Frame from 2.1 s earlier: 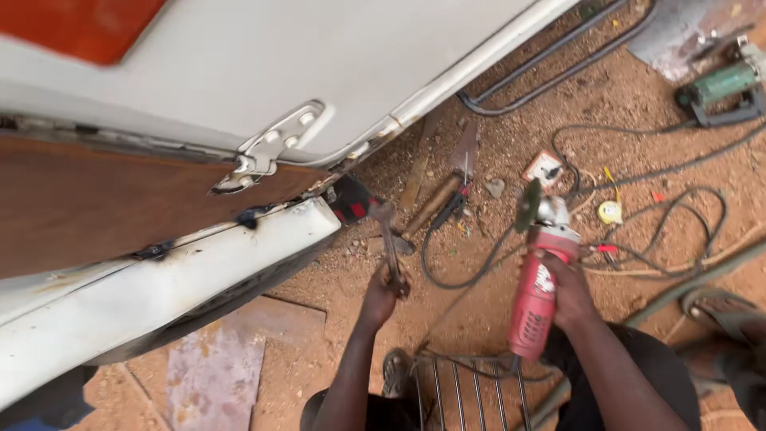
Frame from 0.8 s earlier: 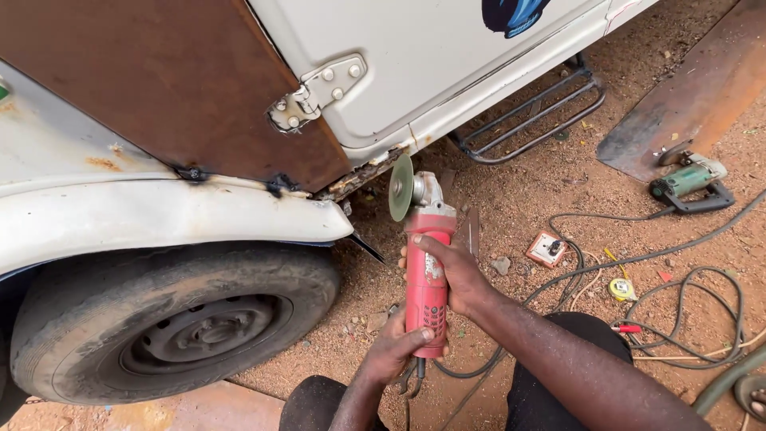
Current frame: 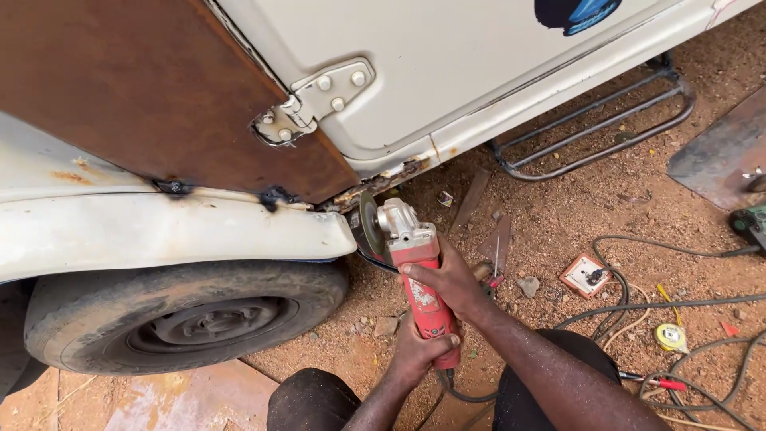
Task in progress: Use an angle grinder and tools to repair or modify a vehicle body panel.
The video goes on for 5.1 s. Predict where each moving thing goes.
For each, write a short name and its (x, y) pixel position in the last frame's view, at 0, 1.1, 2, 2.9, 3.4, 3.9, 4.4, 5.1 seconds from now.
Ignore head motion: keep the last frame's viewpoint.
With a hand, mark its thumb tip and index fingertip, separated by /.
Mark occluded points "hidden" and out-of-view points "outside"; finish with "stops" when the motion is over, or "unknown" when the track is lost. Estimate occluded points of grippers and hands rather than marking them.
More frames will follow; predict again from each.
red angle grinder: (419, 275) (409, 264) (406, 269) (415, 257) (445, 239) (447, 249) (436, 253) (420, 248)
left hand: (454, 340)/(449, 316) (440, 320)/(415, 272) (448, 317)/(420, 280) (450, 316)/(414, 269) (365, 239)/(367, 220) (321, 211)/(327, 204) (327, 222)/(329, 198) (478, 295)/(439, 257)
right hand: (405, 270)/(412, 242) (387, 261)/(405, 234) (382, 275)/(414, 233) (391, 263)/(408, 236) (428, 229)/(435, 220) (425, 237)/(434, 225) (414, 250)/(430, 224) (402, 254)/(436, 207)

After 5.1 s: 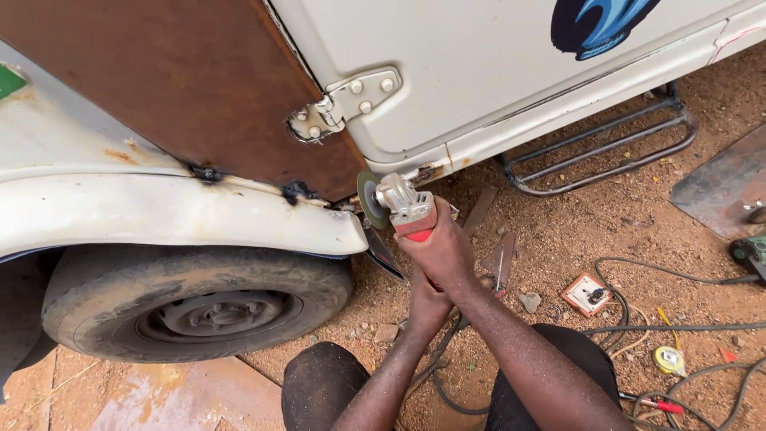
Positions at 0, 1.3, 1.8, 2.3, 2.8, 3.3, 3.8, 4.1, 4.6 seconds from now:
red angle grinder: (416, 233) (420, 225) (414, 223) (414, 218) (413, 216) (418, 214) (420, 211) (421, 208) (417, 205)
left hand: (471, 280)/(434, 244) (470, 275)/(426, 231) (465, 272)/(427, 229) (469, 267)/(424, 226) (466, 263)/(427, 224) (467, 263)/(422, 221) (460, 267)/(419, 230) stops
right hand: (399, 237)/(433, 194) (396, 229)/(440, 188) (392, 229)/(434, 185) (392, 225)/(431, 180) (391, 225)/(428, 178) (394, 222)/(433, 178) (396, 219)/(422, 187) (398, 214)/(419, 187) (393, 212)/(414, 184)

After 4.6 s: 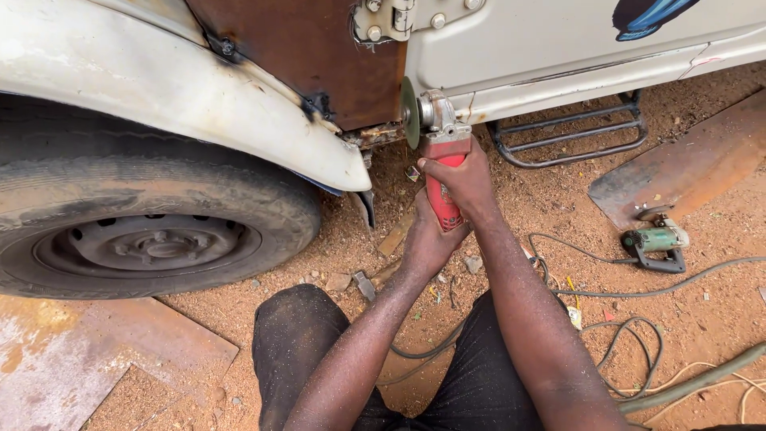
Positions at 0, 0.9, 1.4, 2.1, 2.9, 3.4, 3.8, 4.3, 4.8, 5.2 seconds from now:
red angle grinder: (444, 163) (443, 158) (449, 160) (450, 160) (454, 156) (475, 165) (467, 168) (470, 166) (463, 178) (452, 173)
left hand: (475, 224)/(434, 188) (479, 222)/(433, 185) (479, 231)/(433, 190) (479, 228)/(429, 179) (487, 223)/(434, 175) (402, 170)/(387, 160) (352, 122)/(355, 118) (348, 113)/(363, 117) (356, 131)/(359, 119) (372, 147)/(372, 118)
right hand: (423, 164)/(443, 141) (422, 160)/(441, 143) (427, 167)/(442, 149) (428, 162)/(445, 145) (432, 157)/(446, 141) (460, 155)/(465, 146) (454, 159)/(464, 141) (456, 155)/(465, 140) (446, 166)/(457, 147) (429, 170)/(442, 147)

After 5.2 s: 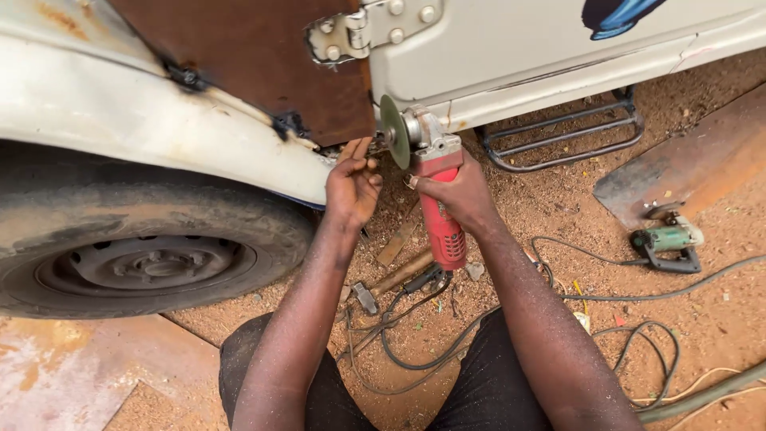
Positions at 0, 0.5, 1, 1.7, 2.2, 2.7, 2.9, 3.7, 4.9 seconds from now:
red angle grinder: (439, 188) (428, 177) (425, 182) (419, 179) (428, 176) (430, 172) stops
left hand: (360, 162)/(360, 133) (370, 167)/(369, 137) (370, 168)/(369, 137) (375, 168)/(373, 140) (371, 168)/(372, 135) (374, 169)/(375, 138) (375, 169)/(375, 139) (373, 170)/(376, 135) (371, 155)/(369, 134)
right hand: (415, 185)/(429, 162) (404, 173)/(421, 151) (403, 175)/(420, 157) (394, 173)/(411, 151) (408, 169)/(423, 153) stops

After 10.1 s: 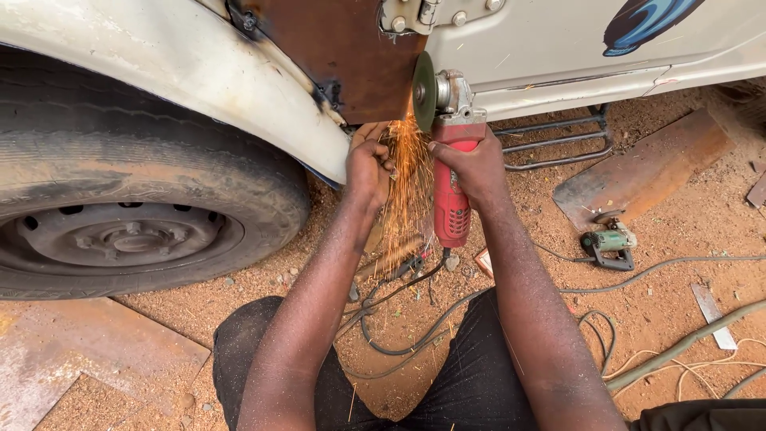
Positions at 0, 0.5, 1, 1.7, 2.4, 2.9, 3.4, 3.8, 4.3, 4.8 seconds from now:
red angle grinder: (454, 157) (461, 160) (490, 170) (461, 177) (432, 165) (435, 164) (435, 168) (437, 167) (429, 163) (429, 164)
left hand: (381, 148)/(377, 121) (378, 149)/(372, 120) (350, 146)/(349, 119) (338, 137)/(333, 115) (362, 151)/(356, 121) stops
right hand: (433, 149)/(449, 133) (446, 152)/(453, 139) (481, 164)/(481, 151) (445, 172)/(446, 160) (413, 161)/(425, 147) (415, 156)/(426, 140) (414, 161)/(429, 145) (419, 160)/(430, 144) (409, 156)/(423, 140) (410, 158)/(426, 145)

